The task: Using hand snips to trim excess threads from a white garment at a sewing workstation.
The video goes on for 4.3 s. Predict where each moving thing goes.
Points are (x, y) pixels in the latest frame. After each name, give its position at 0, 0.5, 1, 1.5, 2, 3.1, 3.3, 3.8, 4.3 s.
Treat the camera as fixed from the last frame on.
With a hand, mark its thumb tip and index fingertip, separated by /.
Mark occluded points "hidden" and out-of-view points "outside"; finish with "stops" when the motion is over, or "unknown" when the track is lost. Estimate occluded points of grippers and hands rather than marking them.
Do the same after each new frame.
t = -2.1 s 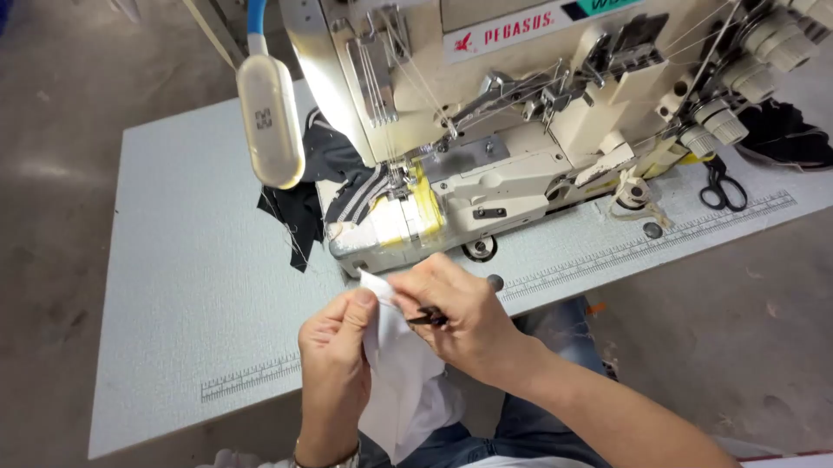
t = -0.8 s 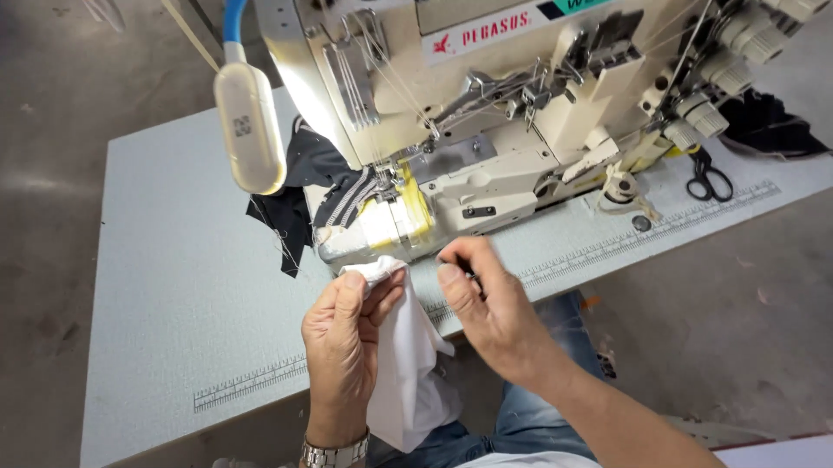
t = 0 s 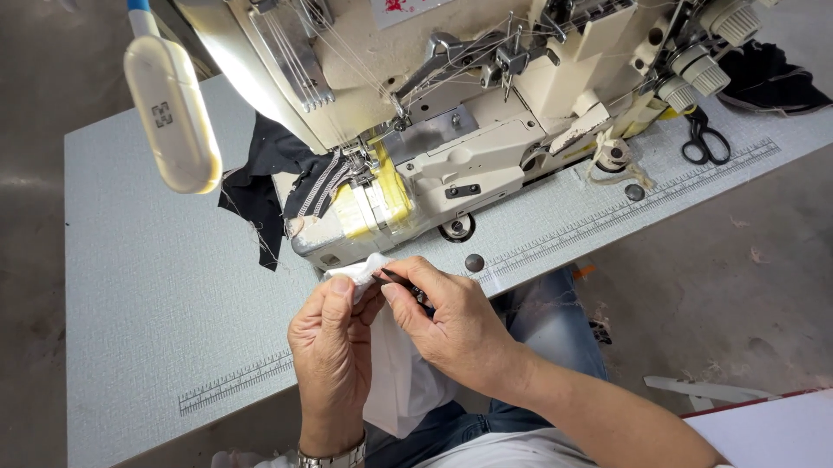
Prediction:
white garment with green print: (401, 364) (407, 363) (401, 345) (408, 356) (389, 352) (385, 367) stops
blue-handled thread snips: (407, 290) (415, 293) (455, 332) (428, 286) (473, 292) (394, 321) (397, 313) (400, 313) (413, 322)
left hand: (343, 283)/(365, 274) (346, 281)/(367, 276) (335, 289)/(353, 276) (349, 306)/(357, 290) (303, 294)/(315, 286) (309, 302)/(326, 298) (312, 305)/(326, 296) (319, 306)/(334, 297) (351, 317)/(343, 306)
right hand: (389, 293)/(379, 273) (392, 293)/(378, 277) (447, 350)/(475, 344) (383, 298)/(419, 312) (438, 326)/(447, 338) (374, 327)/(367, 305) (373, 319)/(362, 296) (379, 315)/(365, 295) (382, 327)/(383, 328)

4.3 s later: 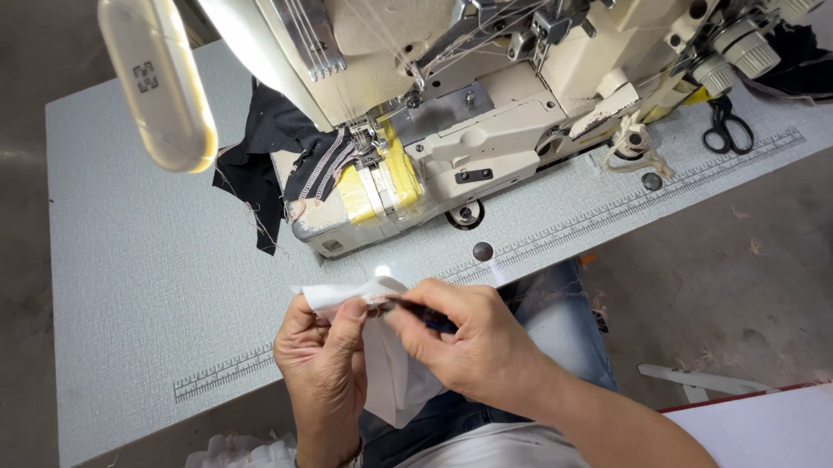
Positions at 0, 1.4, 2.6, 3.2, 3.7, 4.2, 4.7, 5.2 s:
white garment with green print: (391, 361) (393, 360) (389, 369) (399, 365) (398, 377) (396, 366) (392, 337) (386, 389)
blue-handled thread snips: (423, 313) (433, 323) (419, 336) (450, 316) (425, 323) (448, 307) (439, 301) (410, 344)
left hand: (356, 305)/(347, 294) (344, 304)/(322, 278) (347, 302)/(349, 293) (364, 308)/(361, 297) (373, 318)/(364, 296) (354, 335)/(354, 301) (393, 411)/(403, 393) (388, 406)/(375, 364)
right hand: (391, 317)/(391, 319) (406, 311)/(399, 316) (397, 336)/(382, 311) (428, 310)/(421, 303) (410, 315)/(402, 317) (421, 323)/(409, 336) (403, 315)/(419, 335) (376, 360)/(381, 384)

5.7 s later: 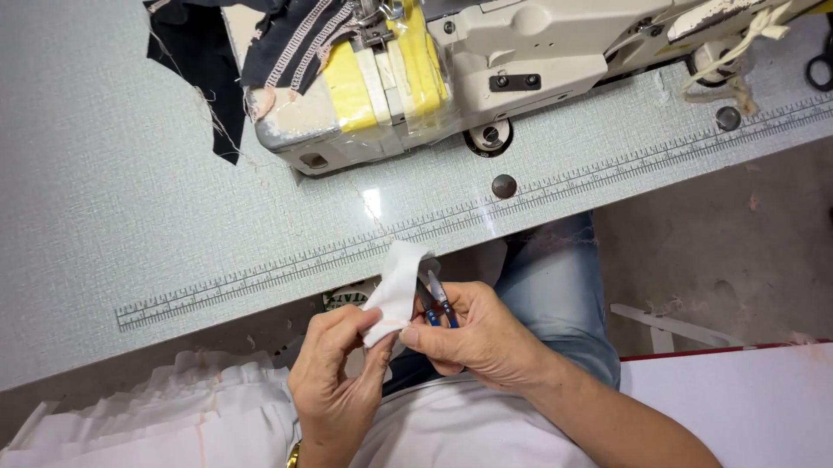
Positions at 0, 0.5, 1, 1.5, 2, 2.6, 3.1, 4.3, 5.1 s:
white garment with green print: (396, 296) (417, 297) (409, 364) (384, 328) (386, 323) (382, 319) (394, 338) (419, 333) (387, 332)
blue-handled thread snips: (436, 302) (469, 293) (486, 330) (464, 305) (472, 314) (480, 316) (504, 290) (487, 329) (519, 322)
left hand: (392, 331)/(373, 312) (412, 335)/(394, 300) (411, 388)/(409, 377) (395, 356)/(394, 339) (413, 333)/(408, 332) (422, 334)/(419, 313) (294, 324)/(300, 334) (353, 313)/(356, 325) (350, 318)/(363, 349)
right hand: (406, 334)/(408, 328) (429, 310)/(418, 306) (445, 360)/(437, 357) (427, 320)/(434, 307) (432, 324)/(432, 324) (439, 320)/(437, 321) (478, 299)/(471, 291) (448, 329)/(441, 335) (463, 334)/(458, 355)

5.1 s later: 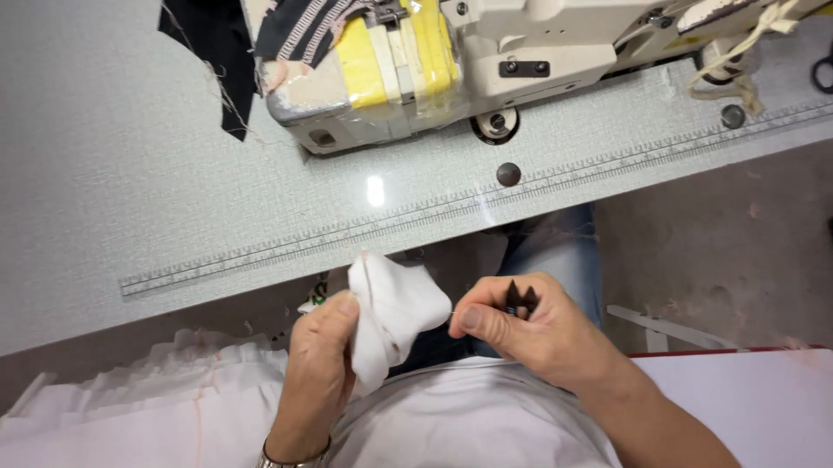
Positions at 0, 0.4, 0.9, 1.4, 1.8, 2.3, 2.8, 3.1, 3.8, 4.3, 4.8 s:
white garment with green print: (388, 312) (355, 315) (351, 321) (336, 305) (371, 319) (373, 327) (365, 312) (367, 304) (411, 300) (407, 313) (386, 311)
blue-handled thread snips: (519, 302) (611, 351) (725, 280) (644, 156) (612, 106) stops
left hand: (352, 296)/(363, 327) (296, 293)/(312, 288) (292, 306)/(300, 280) (326, 242)/(338, 253) (322, 292)/(340, 311) (347, 296)/(375, 285) (341, 287)/(345, 335) (326, 274)/(357, 271) (384, 340)/(372, 285) (377, 327)/(390, 325) (395, 323)/(397, 334)
right hand: (464, 312)/(458, 335) (549, 364)/(520, 354) (648, 285)/(624, 287) (622, 202)/(652, 167) (529, 215)/(533, 194) (395, 283)/(392, 288) (379, 307)/(389, 294) (447, 302)/(436, 317) (423, 268)/(394, 294) (451, 265)/(448, 293) (422, 303)/(403, 270)

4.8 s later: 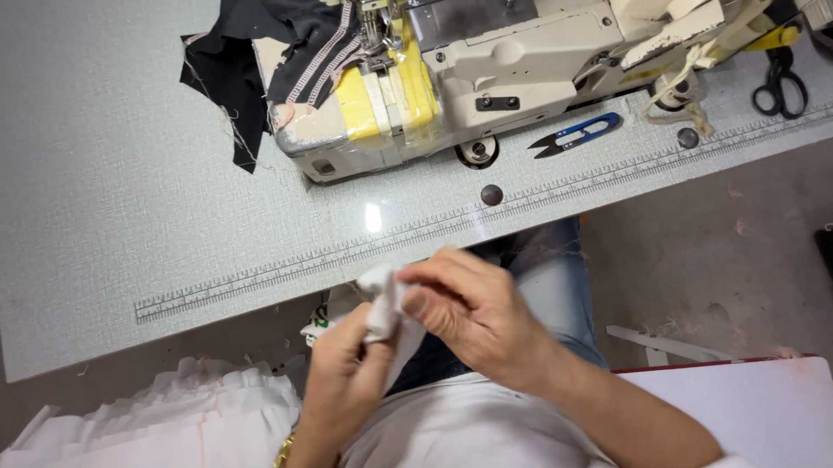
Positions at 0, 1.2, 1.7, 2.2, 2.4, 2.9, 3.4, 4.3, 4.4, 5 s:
white garment with green print: (384, 319) (405, 317) (414, 327) (408, 318) (420, 318) (389, 318) (336, 323) (331, 340) (334, 335) (416, 337)
left hand: (393, 332)/(395, 343) (397, 348)/(365, 381) (418, 375)/(394, 400) (209, 353)/(161, 377) unknown
right hand: (414, 304)/(397, 280) (426, 302)/(423, 321) (452, 336)/(469, 327) (462, 283)/(486, 286) (503, 267)/(497, 294) (401, 322)/(391, 326) (460, 369)/(441, 391) (508, 297)/(493, 308) (461, 373)/(416, 321) (424, 365)/(401, 334)

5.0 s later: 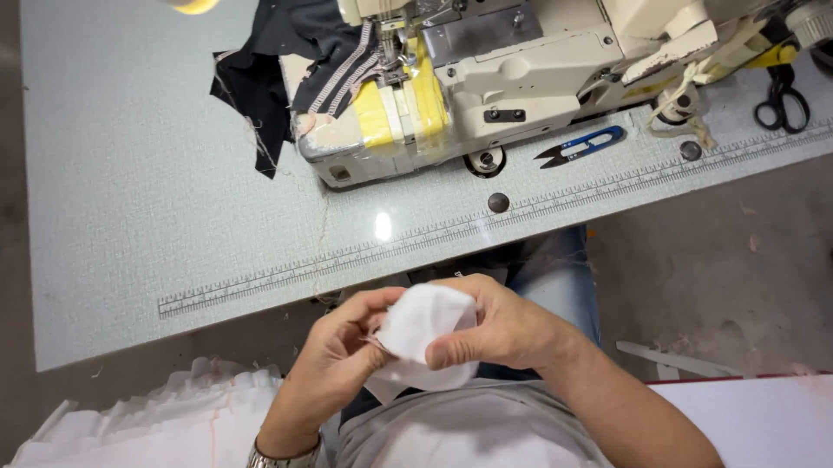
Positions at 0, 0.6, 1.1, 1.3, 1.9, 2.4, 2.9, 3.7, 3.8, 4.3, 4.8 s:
white garment with green print: (423, 335) (386, 347) (361, 389) (356, 325) (399, 301) (409, 297) (410, 292) (413, 290) (416, 291) (414, 302) (404, 303)
left hand: (400, 340)/(409, 297) (344, 336)/(346, 341) (228, 427)/(279, 409) (317, 281)/(328, 252) (342, 213)/(341, 195) (362, 252)/(363, 263) (381, 277)/(358, 242) (361, 271)/(356, 251) (390, 281)/(370, 245) (332, 269)/(352, 273) (355, 265)/(357, 279)
right hand: (430, 360)/(409, 332) (385, 354)/(374, 353) (405, 351)/(419, 413) (403, 301)/(384, 275) (403, 225)/(392, 225) (427, 225)/(394, 239) (428, 231)/(406, 238) (429, 224)/(407, 237) (426, 223)/(406, 236) (418, 238)/(397, 243) (421, 230)/(404, 245)

